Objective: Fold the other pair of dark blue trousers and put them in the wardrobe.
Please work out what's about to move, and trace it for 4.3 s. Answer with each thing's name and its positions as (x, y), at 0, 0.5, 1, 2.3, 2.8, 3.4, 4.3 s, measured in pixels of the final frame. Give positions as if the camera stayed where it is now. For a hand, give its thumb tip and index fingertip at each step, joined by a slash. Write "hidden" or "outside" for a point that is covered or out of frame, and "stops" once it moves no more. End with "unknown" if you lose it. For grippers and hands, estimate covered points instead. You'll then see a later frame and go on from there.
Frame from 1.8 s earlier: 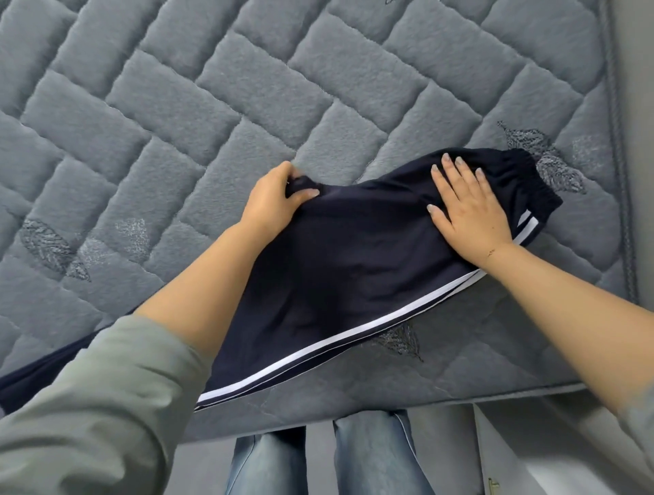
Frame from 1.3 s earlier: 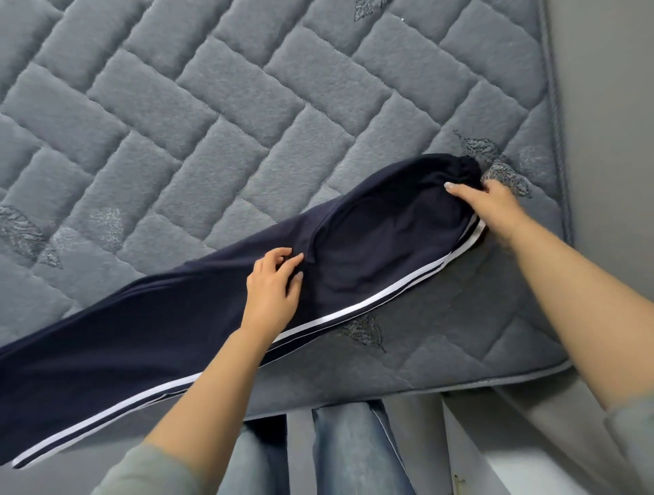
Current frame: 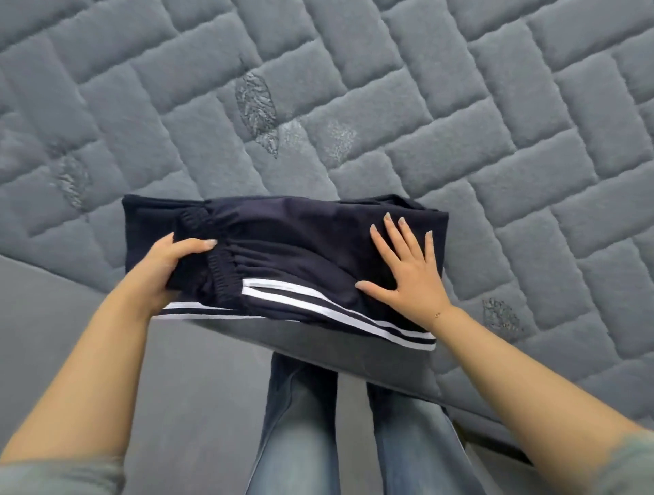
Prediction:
dark blue trousers with white stripes: (301, 260) (281, 265) (255, 260) (263, 257) (171, 284) (159, 262) (129, 380)
left hand: (216, 244)/(222, 230) (218, 260)/(190, 260) (135, 261)/(126, 259) (382, 326)/(369, 301) (179, 348)/(160, 316) (132, 304)/(141, 315) (85, 431)/(118, 403)
right hand: (359, 280)/(373, 228) (316, 275)/(340, 225) (298, 260)/(303, 219) (379, 225)/(389, 236) (179, 193)/(194, 228) (148, 195)/(140, 179) (94, 355)/(108, 322)

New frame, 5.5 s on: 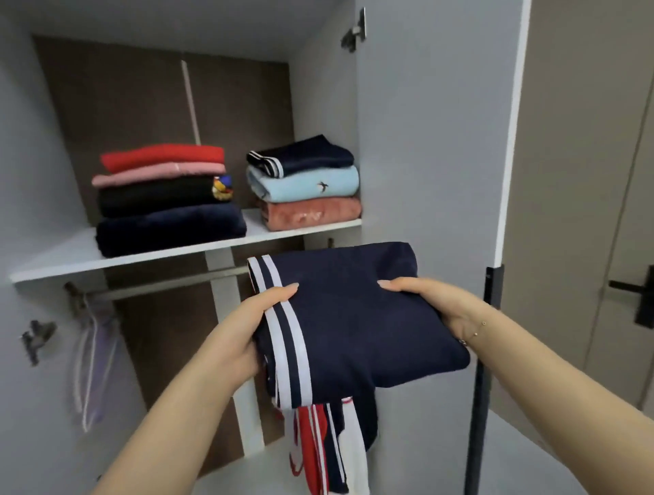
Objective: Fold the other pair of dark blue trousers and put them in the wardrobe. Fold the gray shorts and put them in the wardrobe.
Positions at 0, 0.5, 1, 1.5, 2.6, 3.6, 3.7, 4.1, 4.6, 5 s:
dark blue trousers with white stripes: (353, 322) (309, 129) (304, 145) (298, 143) (301, 164) (293, 153) (293, 153) hidden hidden hidden
left hand: (303, 291)/(304, 291) (267, 109)/(268, 113) (271, 128)/(276, 138) (285, 153)/(284, 137) (295, 157)/(290, 166) (340, 234)/(348, 217) (358, 262)/(368, 246) outside unknown
right hand: (376, 289)/(371, 294) (317, 105)/(323, 115) (310, 134)/(324, 122) (307, 156)/(296, 140) (301, 152)/(301, 156) (392, 237)/(378, 224) (413, 272)/(397, 255) outside unknown

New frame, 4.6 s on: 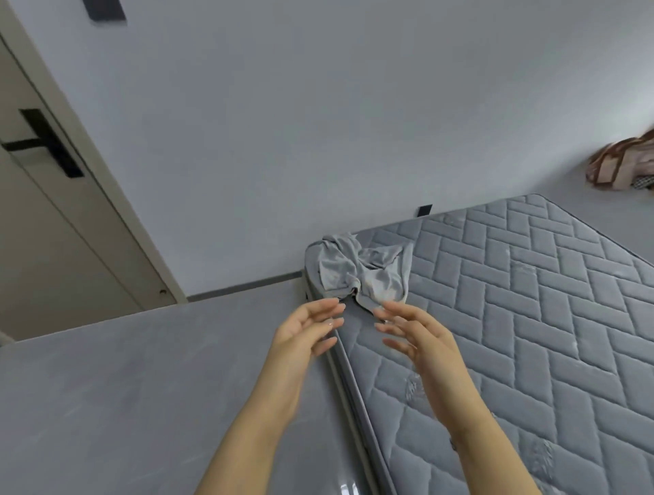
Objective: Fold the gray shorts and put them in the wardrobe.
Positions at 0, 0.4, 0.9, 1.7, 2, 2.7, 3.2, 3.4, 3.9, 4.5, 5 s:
gray shorts: (360, 272) (360, 272) (359, 268) (447, 384) (464, 413) (465, 404) (608, 297) (633, 297) (524, 447) (516, 450) (534, 450)
left hand: (330, 324)/(339, 304) (346, 273)/(348, 271) (336, 293)/(327, 298) (437, 470)/(430, 471) outside (387, 367)/(391, 371) (547, 223)/(565, 232) (544, 238)/(563, 242) (419, 393)/(415, 388) (403, 379)/(399, 379) (489, 429)/(494, 429)
right hand: (395, 320)/(380, 306) (384, 284)/(379, 282) (388, 303)/(387, 306) (553, 451)/(553, 454) outside outside outside outside outside outside outside

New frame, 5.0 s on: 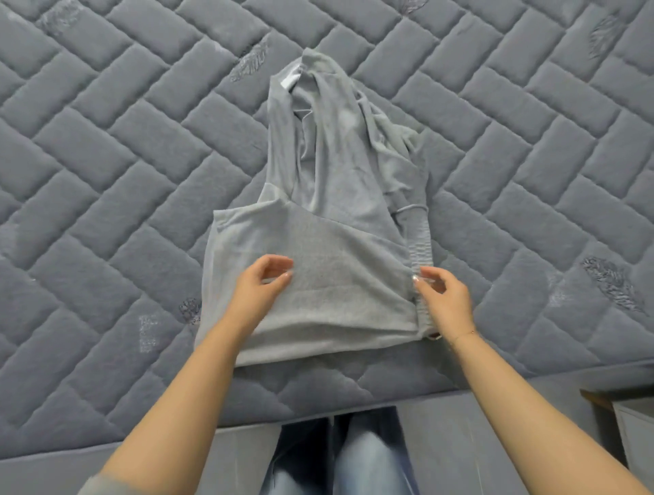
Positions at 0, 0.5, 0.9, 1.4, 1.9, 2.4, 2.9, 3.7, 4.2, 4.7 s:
gray shorts: (327, 225) (340, 217) (331, 198) (326, 196) (336, 203) (343, 211) (356, 217) outside outside (409, 90)
left hand: (290, 274)/(291, 265) (309, 147)/(292, 130) (225, 140)/(231, 147) (276, 115)/(272, 96) (318, 109)/(313, 111) (397, 138)/(399, 124) (406, 132)/(401, 126) outside outside (186, 98)/(214, 97)
right hand: (415, 279)/(419, 268) (421, 157)/(421, 161) (444, 148)/(448, 154) (420, 135)/(424, 132) (435, 154)/(446, 150) (425, 237)/(428, 242) (415, 277)/(441, 275) outside unknown

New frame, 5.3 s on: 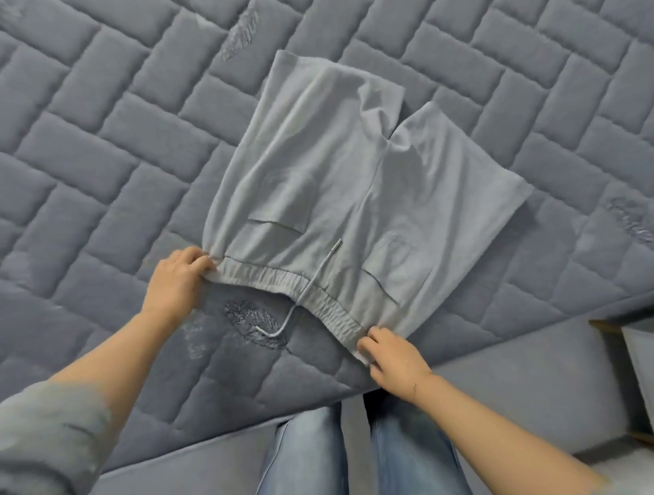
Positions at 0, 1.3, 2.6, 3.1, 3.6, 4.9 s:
gray shorts: (353, 204) (326, 159) (309, 228) (316, 231) (319, 236) (328, 240)
left hand: (193, 288)/(207, 275) (254, 270)/(252, 264) (249, 321)/(240, 320) (251, 343)/(252, 339) (245, 275)/(224, 266) (281, 196)/(280, 198)
right hand: (373, 359)/(364, 349) (407, 7)/(400, 12) (406, 205)/(405, 195) (434, 181)/(438, 194) (369, 160)/(357, 149) (341, 157)/(360, 158)

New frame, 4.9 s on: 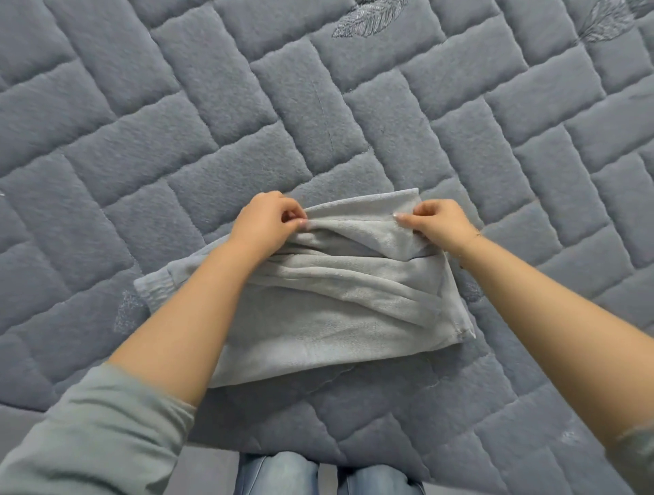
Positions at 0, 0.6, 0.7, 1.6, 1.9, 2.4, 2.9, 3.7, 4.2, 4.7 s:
gray shorts: (327, 291) (330, 276) (331, 279) (323, 278) (316, 280) (306, 294) (342, 289) (400, 274) (385, 317) (400, 391)
left hand: (307, 219)/(304, 219) (298, 203)/(292, 189) (290, 200)/(285, 187) (250, 218)/(241, 214) (231, 248)/(233, 238) (187, 315)/(154, 319) (295, 312)/(276, 268) (363, 242)/(352, 245) (352, 319)/(319, 307) (345, 401)/(359, 394)
right hand: (393, 217)/(412, 229) (397, 177)/(403, 152) (414, 184)/(409, 167) (395, 150)/(384, 136) (398, 176)/(379, 169) (387, 262)/(389, 230) (413, 234)/(388, 237) (437, 243)/(455, 218) (420, 347)/(436, 342) (459, 358)/(471, 368)

